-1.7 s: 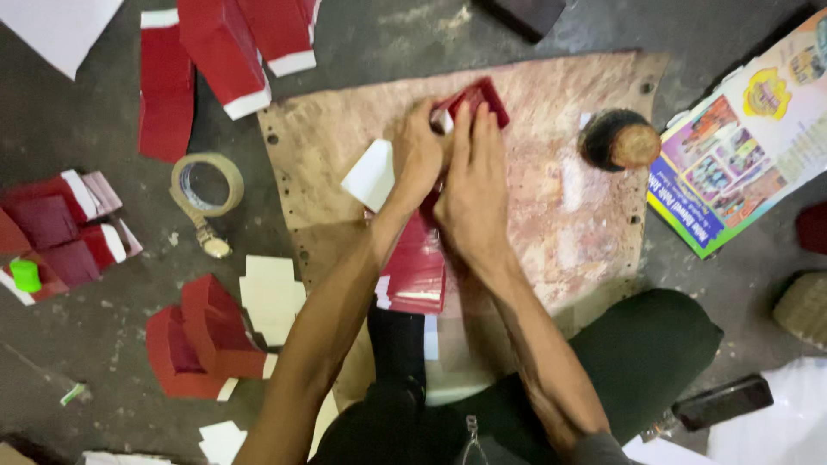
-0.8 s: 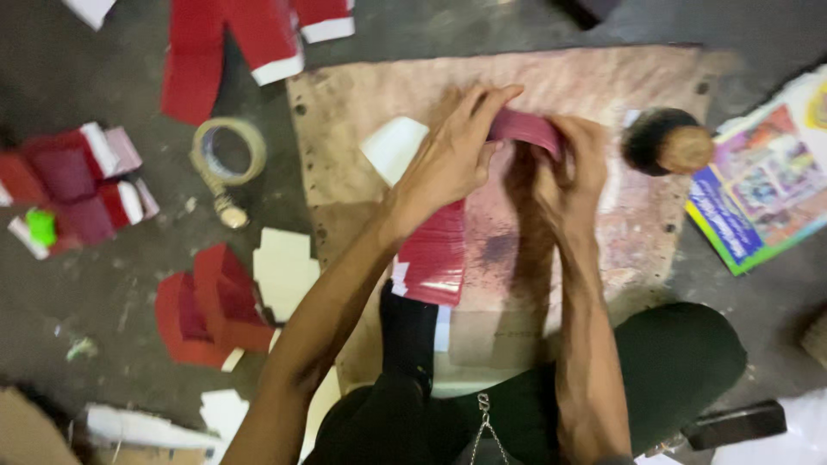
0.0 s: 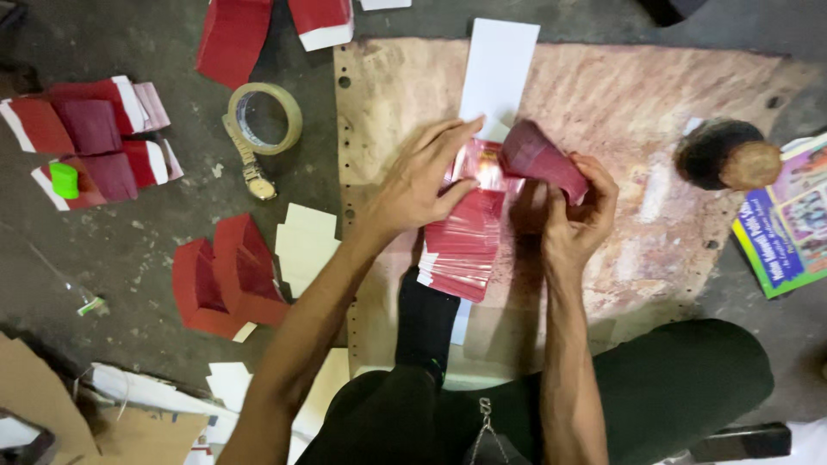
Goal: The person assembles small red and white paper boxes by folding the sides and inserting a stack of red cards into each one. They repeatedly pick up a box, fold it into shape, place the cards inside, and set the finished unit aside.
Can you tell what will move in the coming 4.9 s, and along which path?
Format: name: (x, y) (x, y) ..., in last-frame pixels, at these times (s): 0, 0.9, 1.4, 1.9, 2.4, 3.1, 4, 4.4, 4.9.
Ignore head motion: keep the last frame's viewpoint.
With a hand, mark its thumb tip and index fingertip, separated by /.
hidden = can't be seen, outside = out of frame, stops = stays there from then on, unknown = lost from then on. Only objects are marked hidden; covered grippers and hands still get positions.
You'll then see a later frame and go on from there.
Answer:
large stack of folded red printed cards: (465, 232) (473, 206) (465, 190) (310, 214) stops
left hand: (473, 181)/(475, 113) (478, 189)/(461, 121) (471, 200)/(457, 133) (423, 192)/(392, 138) (175, 249)/(156, 237) (357, 310)/(355, 268) (352, 302)/(336, 286) (356, 292)/(351, 258) (356, 301)/(377, 279)
right hand: (546, 180)/(571, 160) (491, 200)/(549, 138) (468, 222)/(537, 159) (589, 90)/(631, 47) (575, 177)/(555, 194) (355, 287)/(382, 220) (369, 275)/(396, 239) (374, 271)/(393, 247) (360, 288)/(389, 253)

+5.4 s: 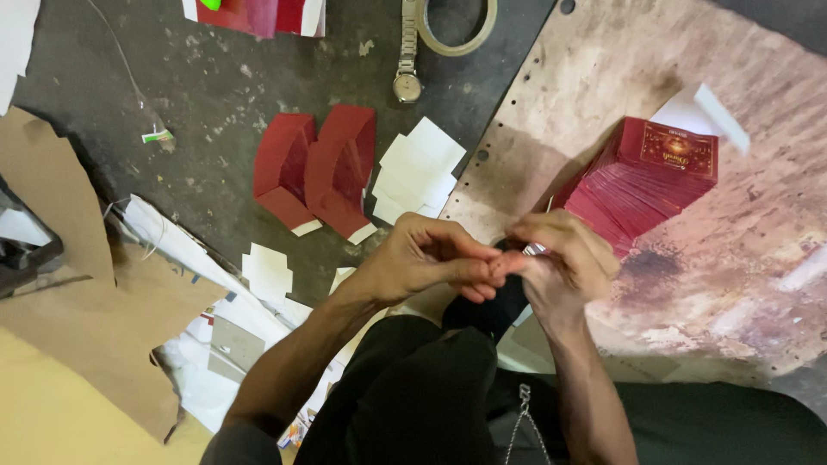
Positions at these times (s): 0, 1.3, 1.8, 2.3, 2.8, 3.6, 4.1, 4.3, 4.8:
left hand: (478, 268)/(492, 257) (446, 209)/(445, 179) (452, 202)/(456, 176) (416, 197)/(424, 175) (364, 168)/(366, 168) outside outside outside (758, 9)/outside
right hand: (495, 263)/(523, 233) (458, 204)/(457, 193) (458, 200)/(437, 203) (419, 189)/(426, 187) (428, 151)/(419, 140) outside outside (458, 28)/outside (803, 15)/outside

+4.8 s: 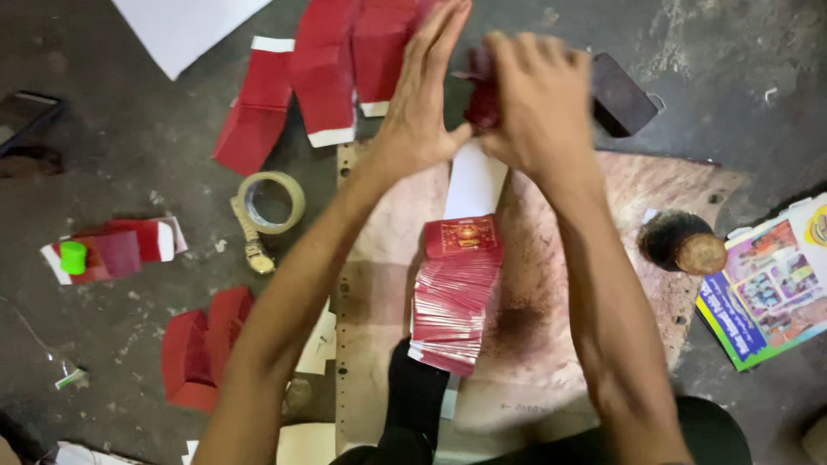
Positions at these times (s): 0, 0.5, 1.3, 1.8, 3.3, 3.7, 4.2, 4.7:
large stack of folded red printed cards: (455, 292) (455, 292) (455, 292) (455, 292) (464, 286) (471, 283) (472, 278) (462, 287)
bunch of red cards with white flaps: (485, 90) (503, 51) (500, 78) (473, 214) hidden hidden hidden hidden
left hand: (465, 120)/(446, 17) (474, 104)/(457, 4) (476, 100)/(476, 37) (446, 233)/(463, 187) (440, 275)/(441, 229) (424, 279)/(431, 233) (456, 268)/(451, 229) (455, 265)/(460, 243)
right hand: (489, 119)/(492, 28) (500, 104)/(591, 5) (508, 99)/(548, 34) (488, 231)/(515, 183) (454, 358)/(522, 309) (418, 379)/(448, 331) (481, 344)/(510, 275) (442, 340)/(477, 277)

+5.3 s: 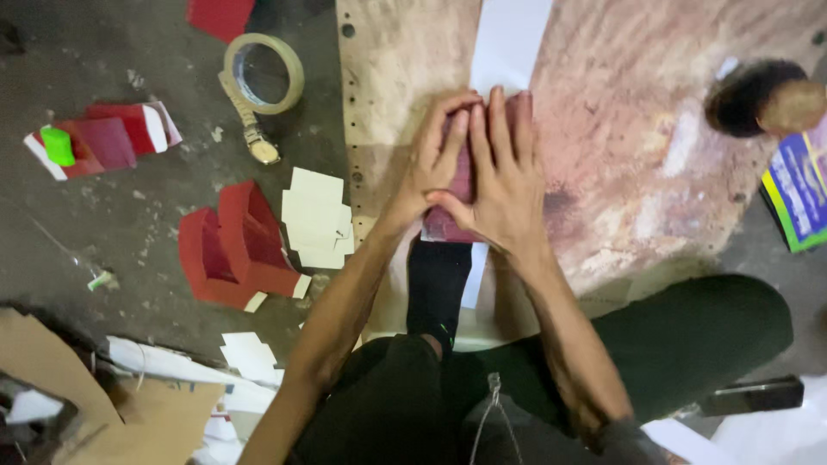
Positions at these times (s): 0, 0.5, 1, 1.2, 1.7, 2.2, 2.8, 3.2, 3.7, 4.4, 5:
large stack of folded red printed cards: (470, 168) (481, 167) (479, 172) (482, 151) (465, 149) (484, 146) (489, 117) (489, 144) (480, 152) (477, 193) (479, 186)
left hand: (455, 135)/(462, 116) (440, 157)/(445, 107) (440, 143)/(450, 96) (444, 163)/(440, 107) (418, 165)/(415, 104) (440, 165)/(430, 103) (444, 87)/(445, 58) (471, 107)/(480, 97) (458, 121)/(458, 83) (458, 144)/(463, 130) (463, 142)/(471, 136)
right hand: (426, 217)/(493, 117) (544, 187)/(525, 125) (447, 268)/(468, 215) (463, 261)/(472, 209) (463, 262)/(553, 213) (463, 229)/(536, 190) (429, 251)/(464, 182) (422, 231)/(468, 161) (488, 216)/(527, 132) (458, 254)/(554, 196) (514, 255)/(603, 166)

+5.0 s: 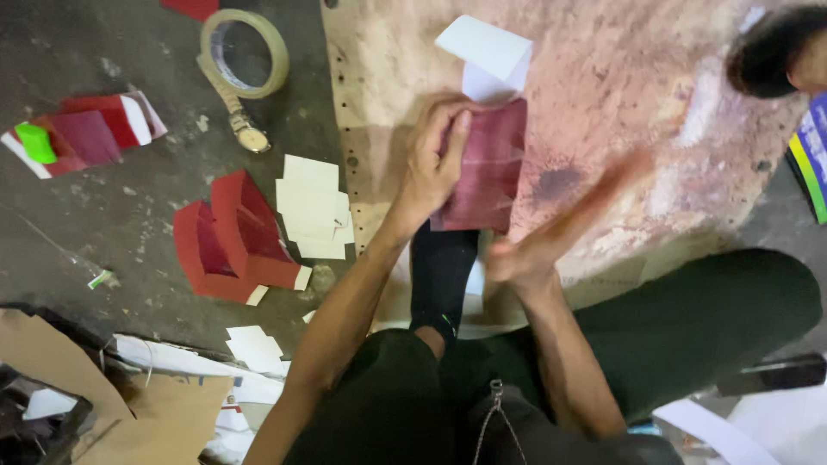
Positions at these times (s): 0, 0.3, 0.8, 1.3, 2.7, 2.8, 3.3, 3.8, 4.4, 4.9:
large stack of folded red printed cards: (483, 165) (491, 150) (488, 153) (478, 165) (478, 153) (465, 174) (480, 154) (461, 160) (468, 189) (487, 147)
left hand: (466, 118)/(474, 111) (467, 118)/(472, 108) (453, 155)/(446, 88) (468, 122)/(471, 110) (453, 129)/(460, 98) (449, 125)/(451, 92) (447, 123)/(456, 102) (462, 244)/(448, 121) (444, 223)/(439, 130) (447, 179)/(456, 115)
right hand: (520, 239)/(618, 142) (570, 158)/(555, 76) (572, 180)/(553, 101) (435, 248)/(485, 153) (513, 191)/(532, 99) (538, 179)/(560, 88) (530, 173)/(544, 83) (473, 256)/(484, 156) (489, 228)/(513, 138) (514, 187)/(541, 85)

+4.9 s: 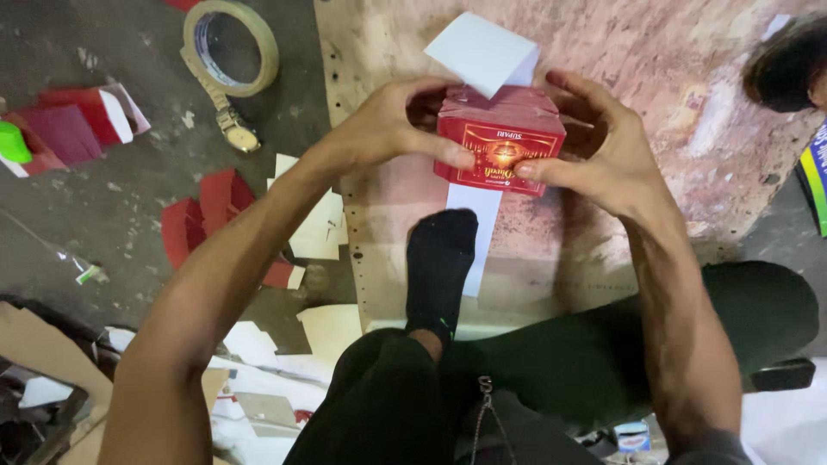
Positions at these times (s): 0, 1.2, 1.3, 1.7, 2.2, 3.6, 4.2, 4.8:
large stack of folded red printed cards: (500, 139) (529, 77) (525, 83) (519, 108) (481, 114) (500, 94) (506, 88) (526, 85)
long white paper strip: (485, 54) (485, 54) (485, 54) (501, 5) (475, 75) (492, 80) (495, 77) (528, 75)
left hand: (459, 169)/(469, 106) (492, 131)/(506, 58) (488, 120)/(517, 65) (480, 96)/(485, 72) (459, 111)/(475, 42) (472, 118)/(499, 78) (486, 121)/(499, 82) (514, 126)/(524, 82)
right hand: (526, 180)/(557, 80) (515, 114)/(564, 46) (522, 119)/(565, 44) outside (505, 110)/(485, 68) (576, 118)/(691, 51) outside (641, 213)/(694, 183)

